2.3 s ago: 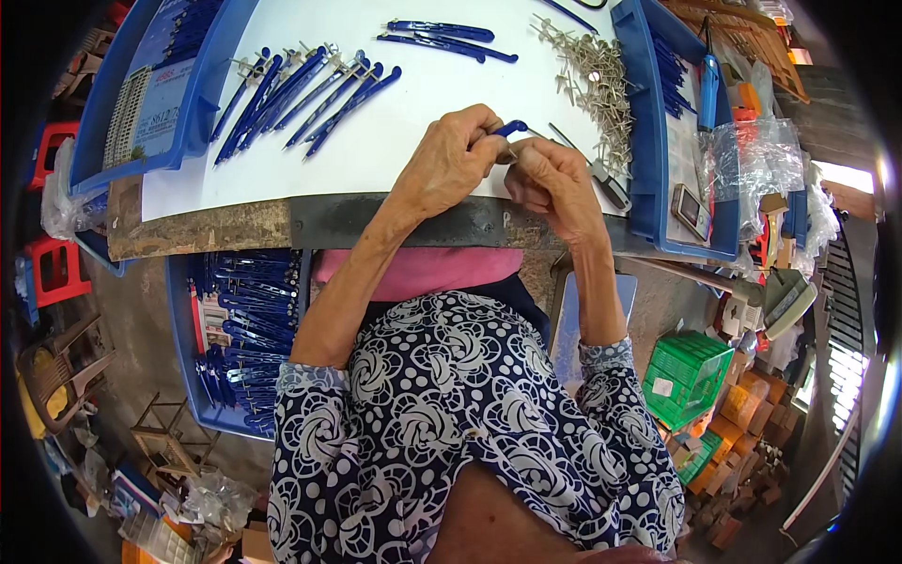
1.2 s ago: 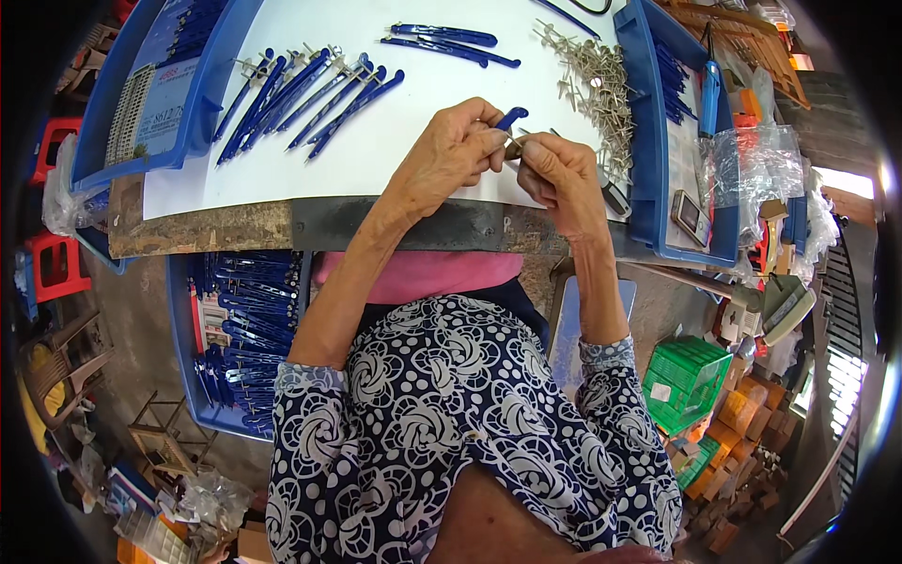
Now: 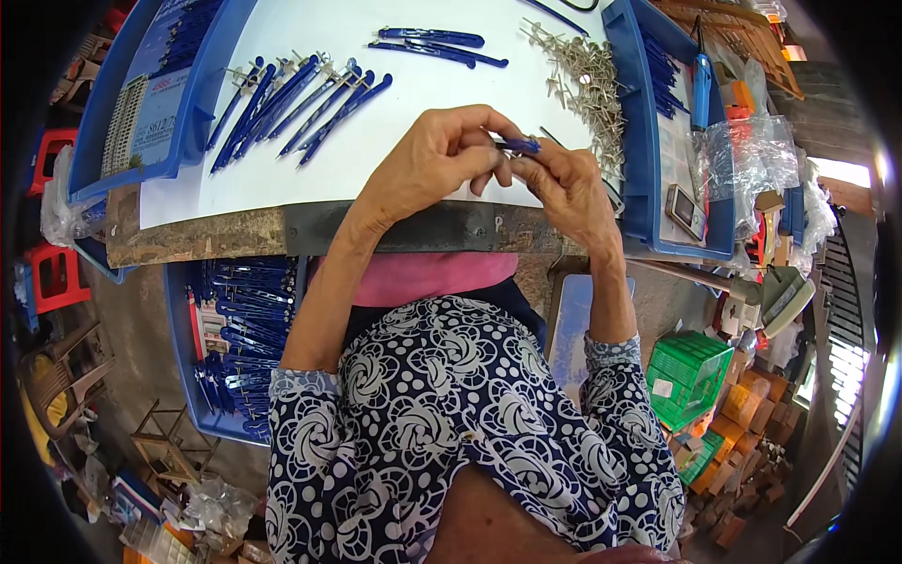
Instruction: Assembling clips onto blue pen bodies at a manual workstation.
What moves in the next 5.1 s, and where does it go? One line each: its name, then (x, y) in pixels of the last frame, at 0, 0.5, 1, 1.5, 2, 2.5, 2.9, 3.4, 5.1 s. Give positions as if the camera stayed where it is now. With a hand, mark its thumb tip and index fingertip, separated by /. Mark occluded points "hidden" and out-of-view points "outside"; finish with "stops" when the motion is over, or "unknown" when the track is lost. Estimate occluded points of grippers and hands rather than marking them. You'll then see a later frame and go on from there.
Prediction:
blue plastic pen body: (514, 145) (514, 130) (508, 141) (503, 136) (516, 122) (512, 112) (505, 114) (508, 117) (501, 128)
small metal clip with pin: (513, 158) (513, 180) (515, 181) (518, 172) (527, 161) (523, 158) (509, 163) (509, 162) (491, 164)
left hand: (504, 144)/(519, 145) (512, 143)/(513, 136) (514, 134)/(511, 143) (505, 133)/(506, 139) (504, 156)/(511, 154) (498, 149)/(505, 145) (491, 145)/(500, 145) (492, 159)/(500, 144) (480, 163)/(492, 154)
right hand: (515, 162)/(515, 161) (516, 181)/(514, 189) (522, 183)/(517, 191) (521, 179)/(517, 178) (530, 165)/(524, 158) (524, 164)/(519, 155) (517, 170)/(513, 150) (512, 168)/(510, 161) (493, 171)/(492, 162)

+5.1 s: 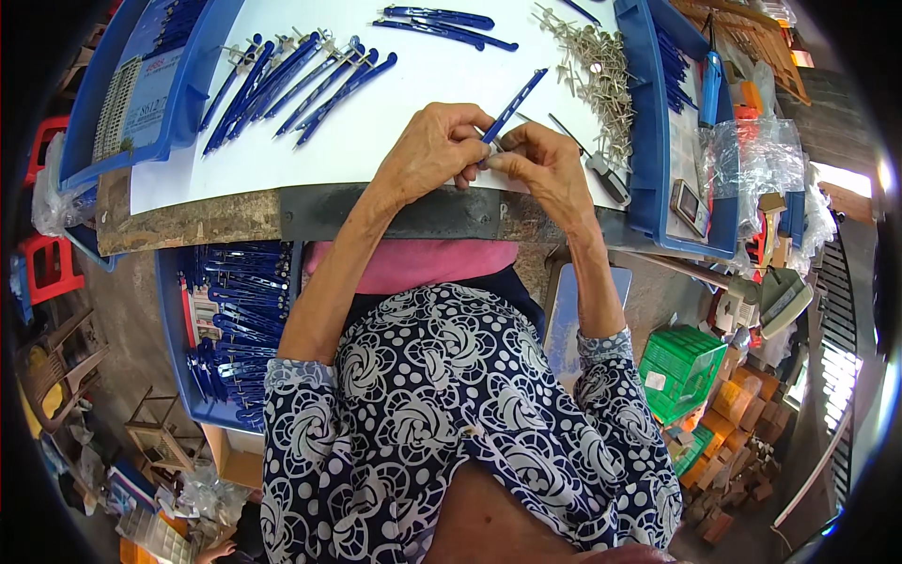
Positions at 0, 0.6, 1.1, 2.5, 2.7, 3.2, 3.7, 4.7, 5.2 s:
blue plastic pen body: (509, 113) (518, 104) (553, 103) (527, 125) (529, 117) (511, 124) (504, 135) (502, 138) (489, 132)
small metal clip with pin: (496, 149) (524, 131) (583, 118) (546, 132) (542, 132) (518, 137) (519, 142) (513, 147) (499, 145)
left hand: (486, 148)/(498, 139) (493, 118)/(515, 106) (526, 126)/(539, 108) (518, 114)/(532, 78) (525, 127)/(526, 109) (504, 134)/(503, 129) (502, 144)/(502, 140) (499, 146)/(501, 142) (489, 141)/(492, 137)
right hand: (498, 157)/(497, 147) (529, 138)/(522, 135) (599, 122)/(573, 115) (538, 148)/(536, 136) (539, 143)/(541, 130) (509, 146)/(521, 128) (500, 150)/(505, 132) (496, 157)/(499, 133) (495, 151)/(492, 138)

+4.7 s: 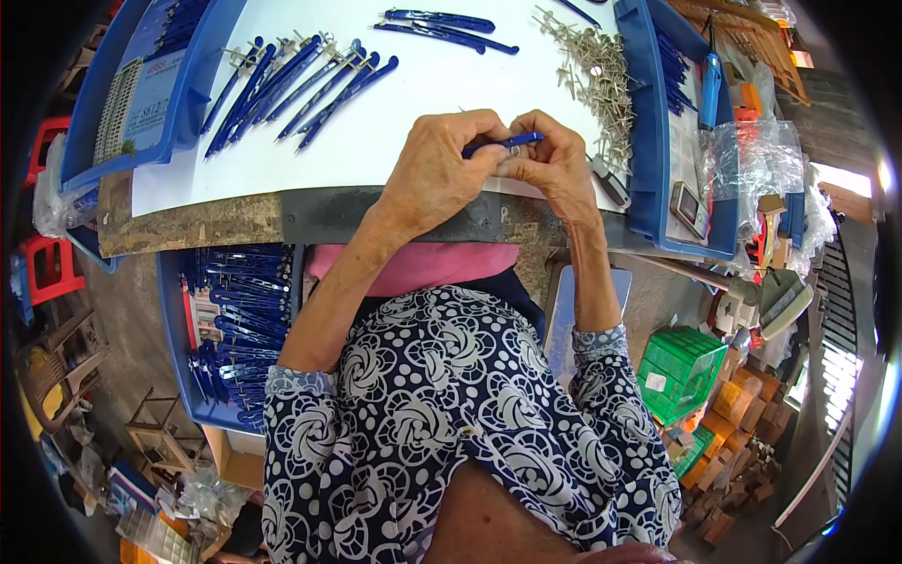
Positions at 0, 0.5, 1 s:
blue plastic pen body: (503, 142) (491, 137) (480, 129)
small metal clip with pin: (514, 151) (500, 149) (493, 148)
left hand: (500, 151)/(503, 147) (491, 146)/(493, 142) (478, 139)/(481, 135)

